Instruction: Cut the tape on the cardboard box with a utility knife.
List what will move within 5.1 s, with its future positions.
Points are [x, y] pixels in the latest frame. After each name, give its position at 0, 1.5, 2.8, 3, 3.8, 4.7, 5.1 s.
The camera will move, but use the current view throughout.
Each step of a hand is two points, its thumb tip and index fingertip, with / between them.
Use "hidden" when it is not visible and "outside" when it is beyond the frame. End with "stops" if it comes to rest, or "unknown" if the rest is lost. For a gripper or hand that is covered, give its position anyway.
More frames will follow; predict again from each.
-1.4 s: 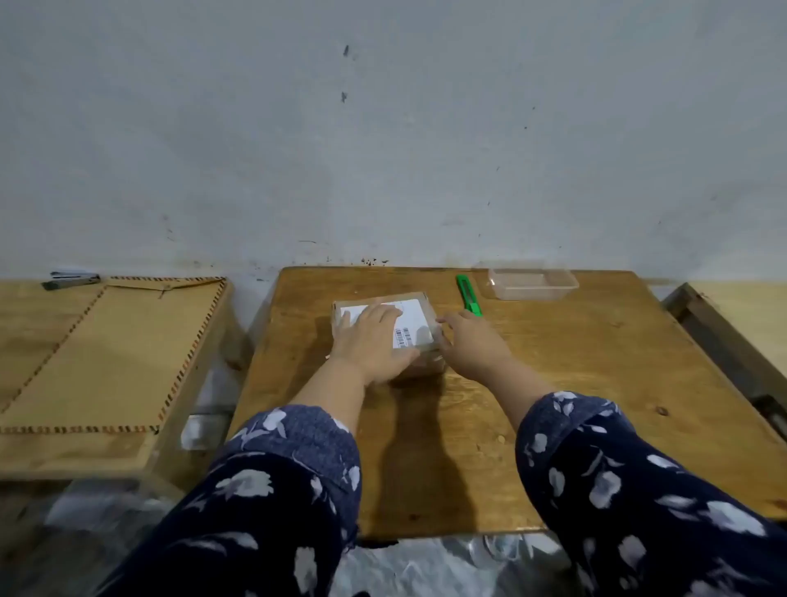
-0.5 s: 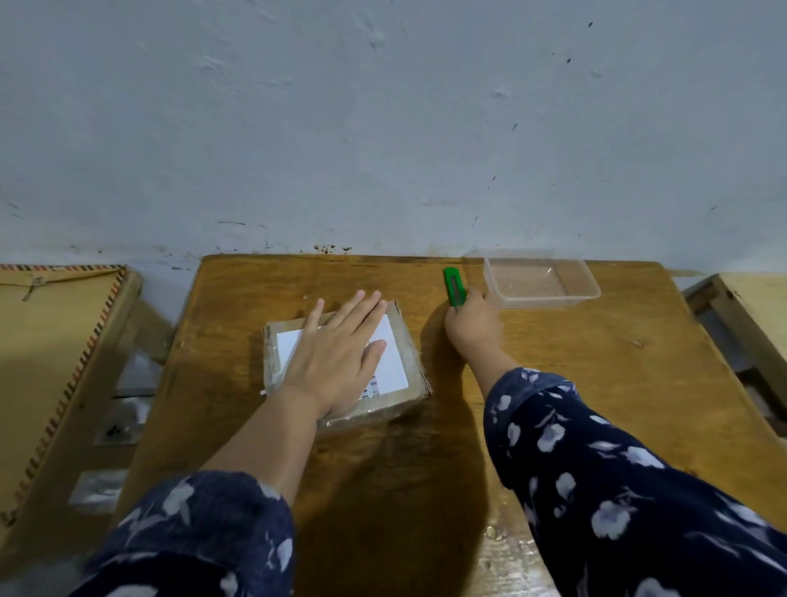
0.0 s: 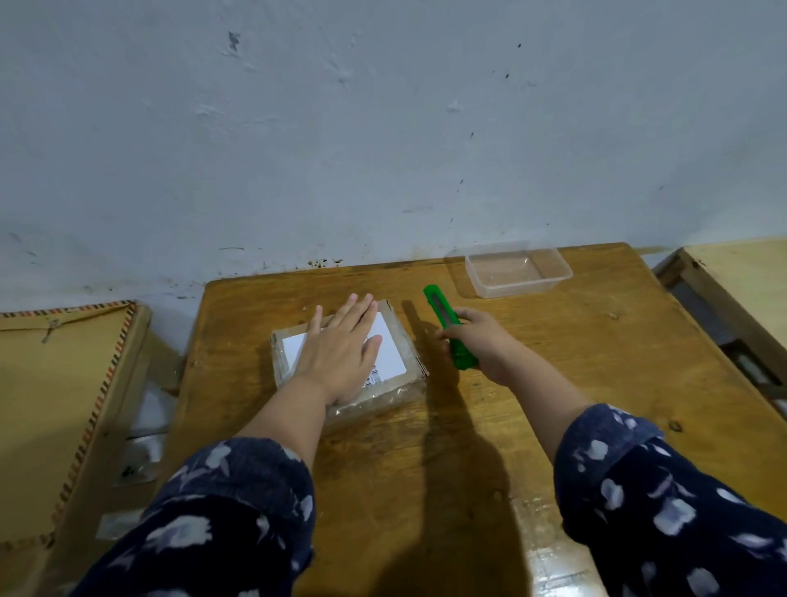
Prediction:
cardboard box with white label: [349, 358] [348, 358] [349, 360] [350, 359] [352, 361] [368, 341] [370, 336]
green utility knife: [450, 327] [419, 344] [435, 381] [443, 387] [467, 386] [440, 293] [445, 304]
left hand: [378, 331]/[375, 295] [391, 359]/[375, 311] [392, 360]/[376, 311] [392, 360]/[375, 311] [393, 361]/[376, 312] [388, 378]/[383, 308] [410, 376]/[389, 303]
right hand: [442, 336]/[445, 309] [421, 345]/[416, 309] [440, 386]/[425, 345] [446, 392]/[430, 350] [466, 394]/[453, 350] [414, 299]/[446, 269] [443, 307]/[449, 285]

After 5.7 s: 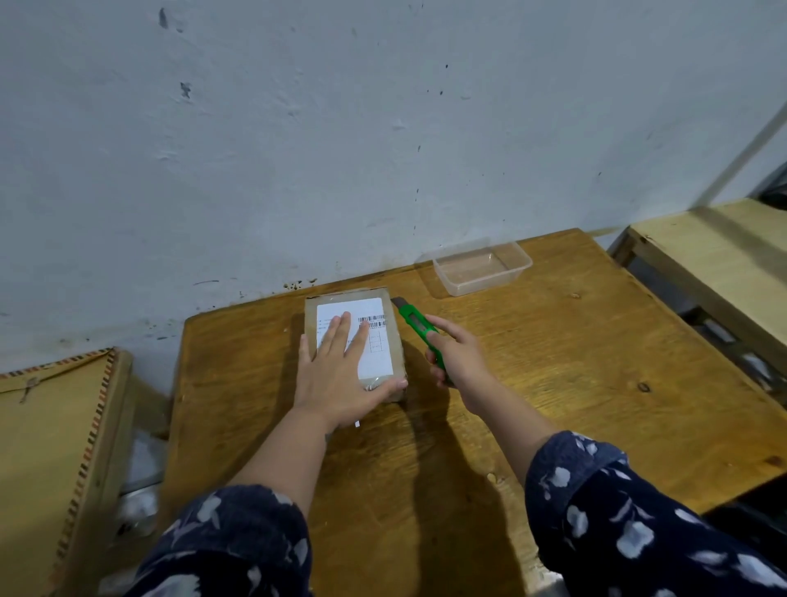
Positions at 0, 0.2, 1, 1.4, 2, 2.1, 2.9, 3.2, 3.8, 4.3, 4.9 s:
green utility knife: [427, 334] [426, 332] [437, 352] [446, 361] [446, 383] [451, 391] [481, 383] [413, 364] [378, 360] [370, 362] [381, 356]
left hand: [404, 376]/[365, 314] [404, 377]/[365, 314] [408, 380]/[368, 314] [407, 382]/[368, 316] [406, 382]/[365, 315] [408, 379]/[365, 313] [359, 387]/[336, 324] [348, 389]/[324, 328] [344, 392]/[322, 329] [335, 391]/[322, 330] [345, 391]/[323, 330]
right hand: [431, 334]/[427, 313] [427, 331]/[425, 310] [443, 350]/[432, 328] [452, 358]/[440, 336] [452, 379]/[436, 359] [460, 389]/[442, 368] [471, 374]/[471, 368] [426, 360]/[397, 341] [391, 348]/[360, 334] [383, 354]/[349, 337] [404, 349]/[369, 333]

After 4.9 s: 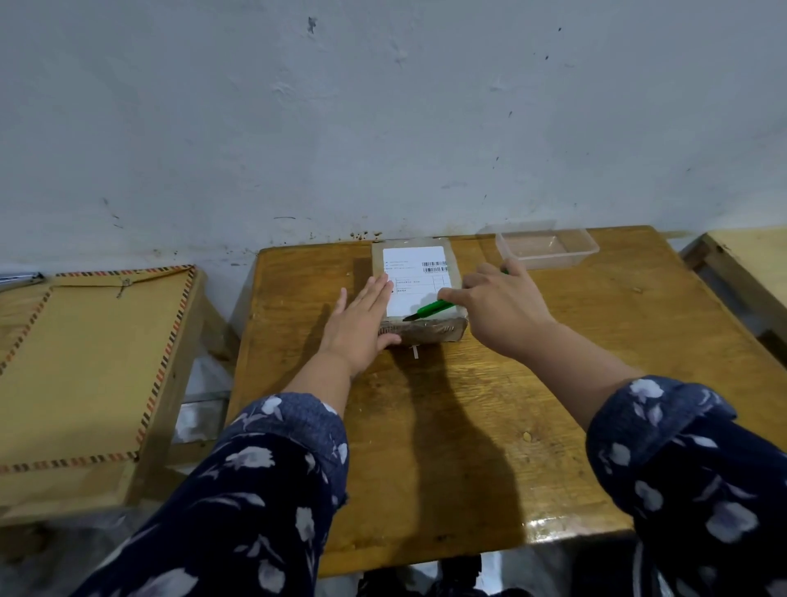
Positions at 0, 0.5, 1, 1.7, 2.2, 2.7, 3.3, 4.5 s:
green utility knife: [445, 304] [451, 303] [450, 303] [460, 300] [469, 302] [483, 297] [491, 294] [562, 285]
left hand: [401, 335]/[389, 276] [422, 335]/[403, 266] [410, 330]/[414, 270] [418, 336]/[414, 271] [420, 330]/[414, 271] [428, 331]/[419, 270] [441, 328]/[432, 269] [474, 321]/[433, 267]
right hand: [468, 300]/[436, 282] [456, 302]/[439, 286] [467, 297]/[435, 289] [477, 285]/[455, 292] [486, 290]/[454, 288] [499, 286]/[468, 288] [506, 279]/[479, 288] [561, 285]/[536, 264]

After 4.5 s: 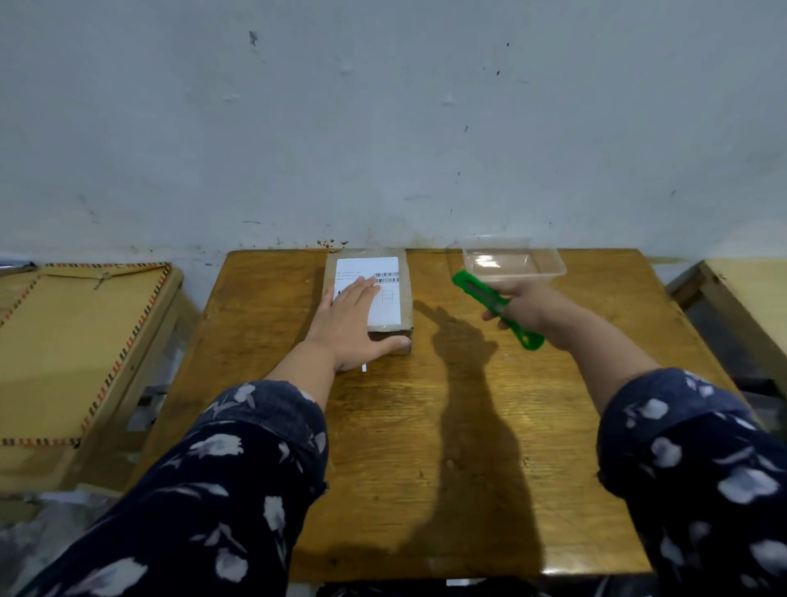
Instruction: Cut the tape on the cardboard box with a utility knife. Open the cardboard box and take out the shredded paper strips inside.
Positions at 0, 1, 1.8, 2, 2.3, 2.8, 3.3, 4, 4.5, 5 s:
cardboard box with white label: [368, 300] [368, 303] [356, 328] [357, 347] [352, 392] [351, 410] [349, 393] [358, 364] [351, 380] [347, 379]
green utility knife: [498, 308] [430, 276] [427, 305] stops
bunch of white shredded paper strips: hidden hidden hidden hidden hidden [367, 396] [367, 396] [367, 396] [367, 396] [357, 385]
left hand: [407, 337]/[379, 279] [407, 312]/[377, 266] [364, 348]/[341, 296] [331, 372]/[308, 324] [304, 409]/[291, 362] [333, 434]/[295, 368] [308, 325]/[253, 273] [298, 308]/[269, 254] [307, 330]/[290, 268] [336, 429]/[347, 344]
right hand: [499, 308]/[481, 284] [426, 291]/[438, 274] [412, 290]/[408, 273] [414, 338]/[423, 313] [405, 404]/[427, 373] [397, 427]/[427, 391] [393, 318]/[426, 273] [425, 285]/[445, 253] [401, 323]/[419, 273] [345, 425]/[362, 334]

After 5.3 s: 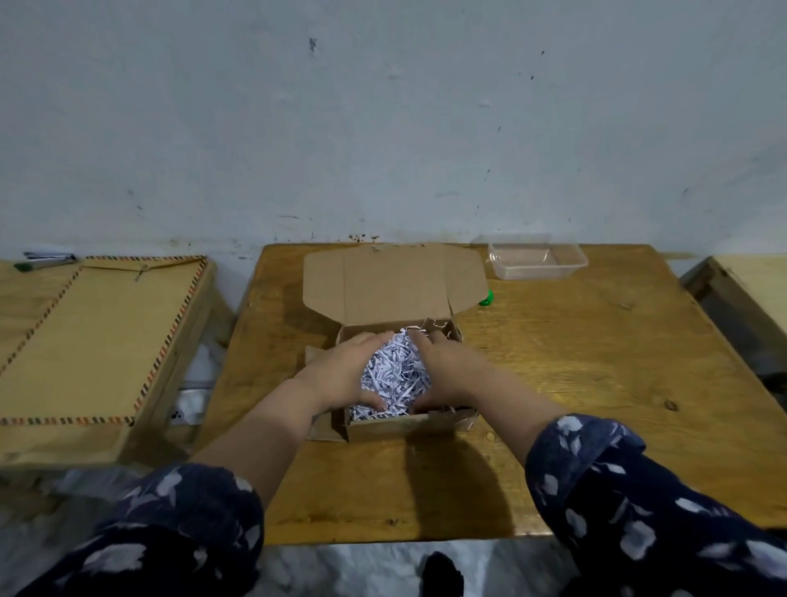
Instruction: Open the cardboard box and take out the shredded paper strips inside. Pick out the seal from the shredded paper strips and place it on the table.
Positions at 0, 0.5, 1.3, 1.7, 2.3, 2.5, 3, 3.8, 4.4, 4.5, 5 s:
bunch of white shredded paper strips: [396, 373] [398, 378] [389, 376] [387, 377] [425, 317] [493, 310] [557, 371] [570, 361] [587, 357] [582, 357] [592, 353]
left hand: [385, 406]/[393, 328] [387, 404]/[398, 331] [381, 406]/[388, 341] [378, 400]/[391, 342] [411, 342]/[422, 271] [482, 334]/[498, 265] [550, 386]/[559, 332] [576, 376]/[586, 348] [590, 373]/[593, 335] [587, 371]/[582, 329] [589, 359]/[587, 318]
right hand: [410, 410]/[408, 324] [407, 410]/[403, 338] [385, 415]/[401, 337] [393, 410]/[403, 341] [422, 359]/[443, 270] [489, 355]/[518, 267] [564, 401]/[575, 335] [600, 370]/[592, 345] [639, 360]/[627, 343] [613, 374]/[600, 358] [653, 371]/[624, 341]

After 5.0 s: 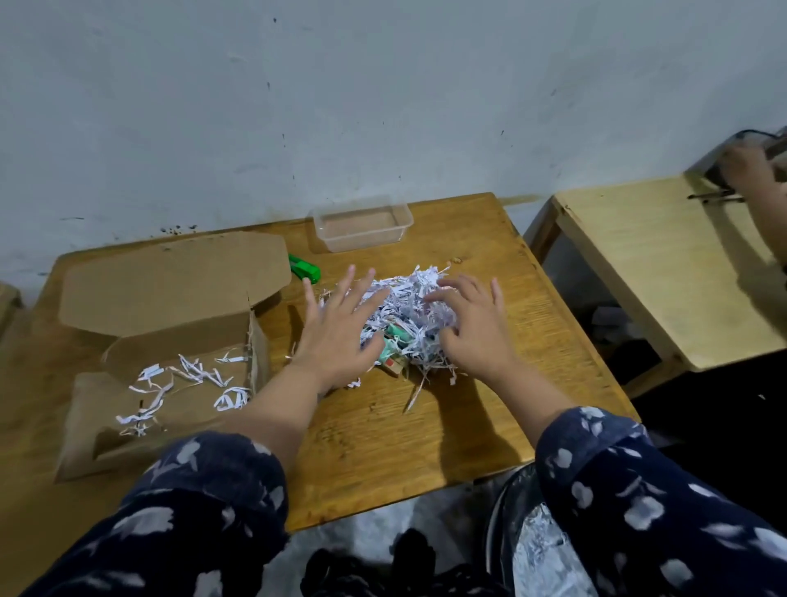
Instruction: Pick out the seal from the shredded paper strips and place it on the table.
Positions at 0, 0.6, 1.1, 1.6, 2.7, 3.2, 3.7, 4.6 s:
mint green packaged seal: [400, 334] [400, 334] [417, 342] [426, 341] [487, 246] [484, 244] [477, 253] [477, 253]
mint green packaged seal: [386, 353] [386, 353] [386, 353] [386, 353] [386, 353] [386, 353] [369, 347] [470, 299]
left hand: [383, 327]/[388, 282] [391, 351]/[377, 309] [395, 330]/[402, 308] [365, 327]/[371, 312] [424, 313]/[423, 286] [412, 306]/[409, 283] [353, 335]/[367, 312] [399, 327]/[404, 291]
right hand: [446, 327]/[424, 300] [467, 377]/[458, 365] [416, 352]/[420, 331] [431, 351]/[431, 319] [484, 261]/[499, 240] [477, 263]/[491, 240] [363, 360]/[370, 330] [466, 314]/[488, 302]

